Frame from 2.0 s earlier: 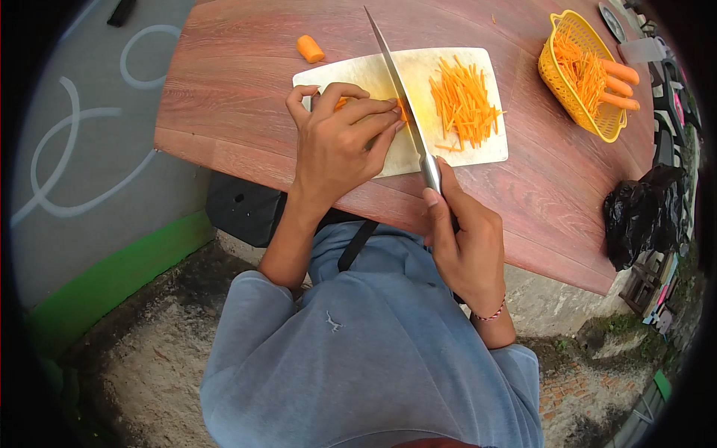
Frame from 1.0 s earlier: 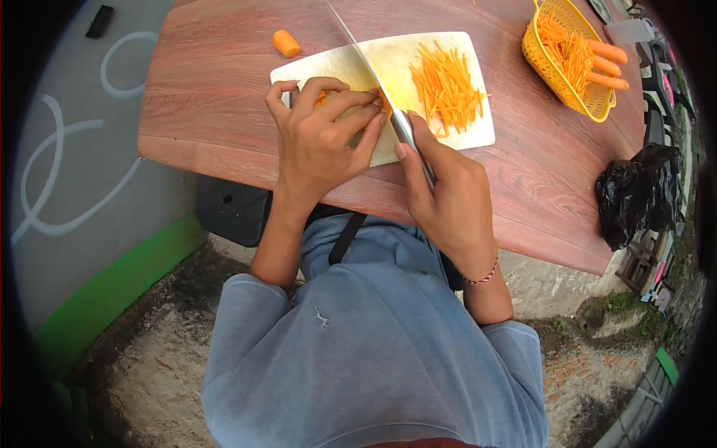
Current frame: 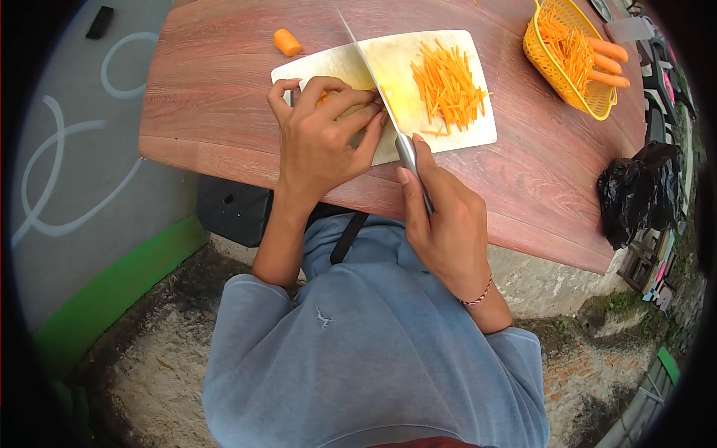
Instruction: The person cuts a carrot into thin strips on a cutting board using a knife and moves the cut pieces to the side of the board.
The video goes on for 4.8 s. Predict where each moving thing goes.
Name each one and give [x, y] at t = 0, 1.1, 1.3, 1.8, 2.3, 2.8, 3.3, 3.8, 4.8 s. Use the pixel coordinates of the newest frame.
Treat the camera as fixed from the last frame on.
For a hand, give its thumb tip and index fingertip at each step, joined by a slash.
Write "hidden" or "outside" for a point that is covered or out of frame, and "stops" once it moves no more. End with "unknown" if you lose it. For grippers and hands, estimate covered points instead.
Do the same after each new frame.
steel kitchen knife: [389, 110] [394, 105] [393, 108] [383, 89] [401, 104] [416, 109] [403, 113] [402, 114] [405, 97]
right hand: [399, 177]/[413, 138] [410, 172]/[417, 138] [411, 178]/[419, 142] [395, 149]/[408, 116] [418, 168]/[424, 137] [428, 174]/[438, 140] [420, 176]/[427, 143] [419, 174]/[427, 143] [425, 153]/[422, 135]

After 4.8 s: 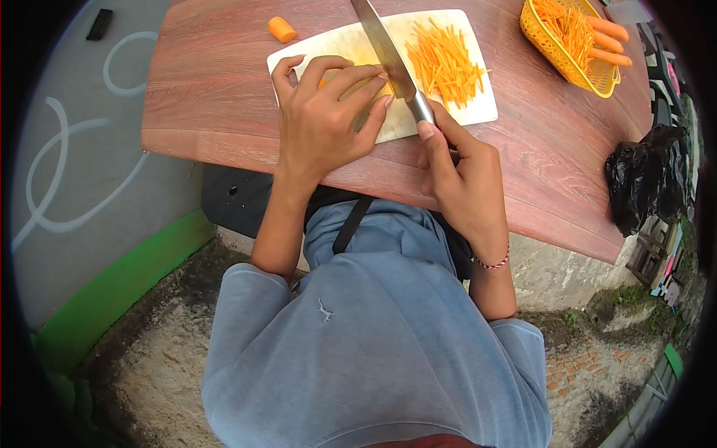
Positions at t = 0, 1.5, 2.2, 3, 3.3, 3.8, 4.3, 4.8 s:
steel kitchen knife: [399, 74] [404, 80] [406, 74] [407, 85] [393, 83] [397, 83] [406, 87] [411, 81]
carrot slice: hidden hidden hidden [315, 76] [309, 76] [311, 68] [384, 82] [386, 84]
left hand: [379, 99]/[381, 83] [377, 97]/[378, 79] [408, 124]/[404, 89] [293, 78]/[288, 62] [303, 95]/[290, 86] [291, 85]/[288, 80] [363, 73]/[373, 63] [373, 92]/[384, 71]
right hand: [421, 128]/[418, 112] [425, 141]/[425, 114] [431, 156]/[442, 114] [430, 154]/[434, 123] [420, 151]/[419, 121] [423, 150]/[420, 120] [434, 153]/[433, 126] [437, 149]/[437, 122]

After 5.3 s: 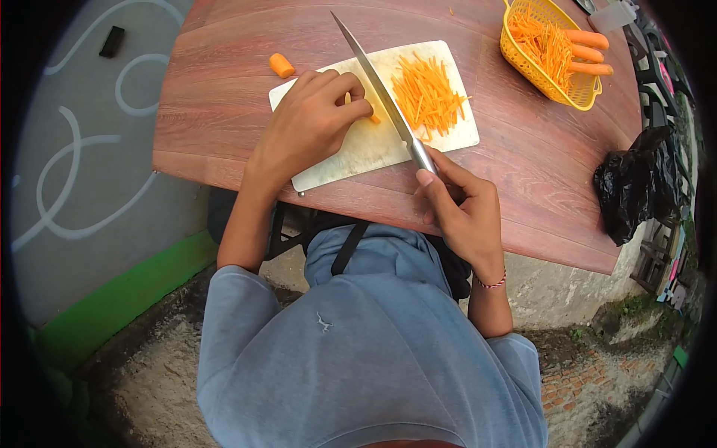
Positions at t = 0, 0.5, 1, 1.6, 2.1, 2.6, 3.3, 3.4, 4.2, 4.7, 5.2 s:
steel kitchen knife: [395, 114] [388, 117] [382, 119] [378, 124] [373, 111] [380, 121] [367, 119] [362, 110] [376, 126] [364, 111] [386, 114]
right hand: [418, 175]/[420, 150] [414, 177]/[416, 151] [406, 175]/[411, 151] [398, 182]/[405, 158] [394, 162]/[402, 139] [401, 173]/[408, 150] [381, 171]/[392, 142] [379, 161]/[390, 132] [396, 179]/[402, 156] [380, 161]/[389, 134] [403, 167]/[407, 146]

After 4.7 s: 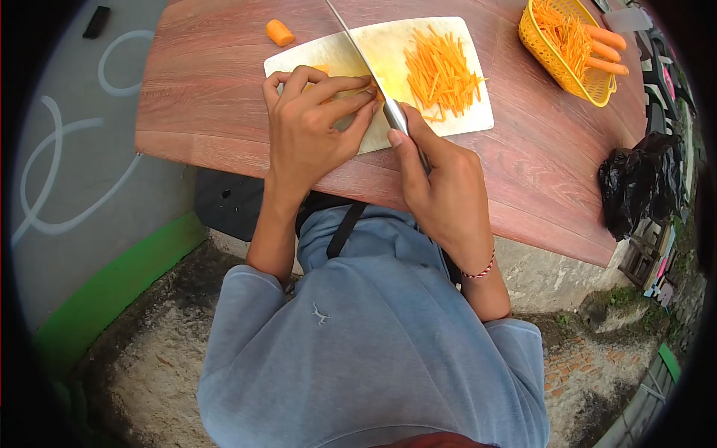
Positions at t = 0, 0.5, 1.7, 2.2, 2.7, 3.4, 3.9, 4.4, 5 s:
steel kitchen knife: [376, 84] [400, 88] [386, 94] [385, 97] [381, 103] [386, 94] [385, 99] stops
right hand: [394, 140]/[403, 111] [418, 148]/[420, 125] [407, 154]/[414, 125] [408, 160]/[412, 131] [395, 161]/[405, 128] [410, 154]/[413, 126] [406, 162]/[409, 135] [406, 163]/[411, 133] [399, 164]/[407, 133]

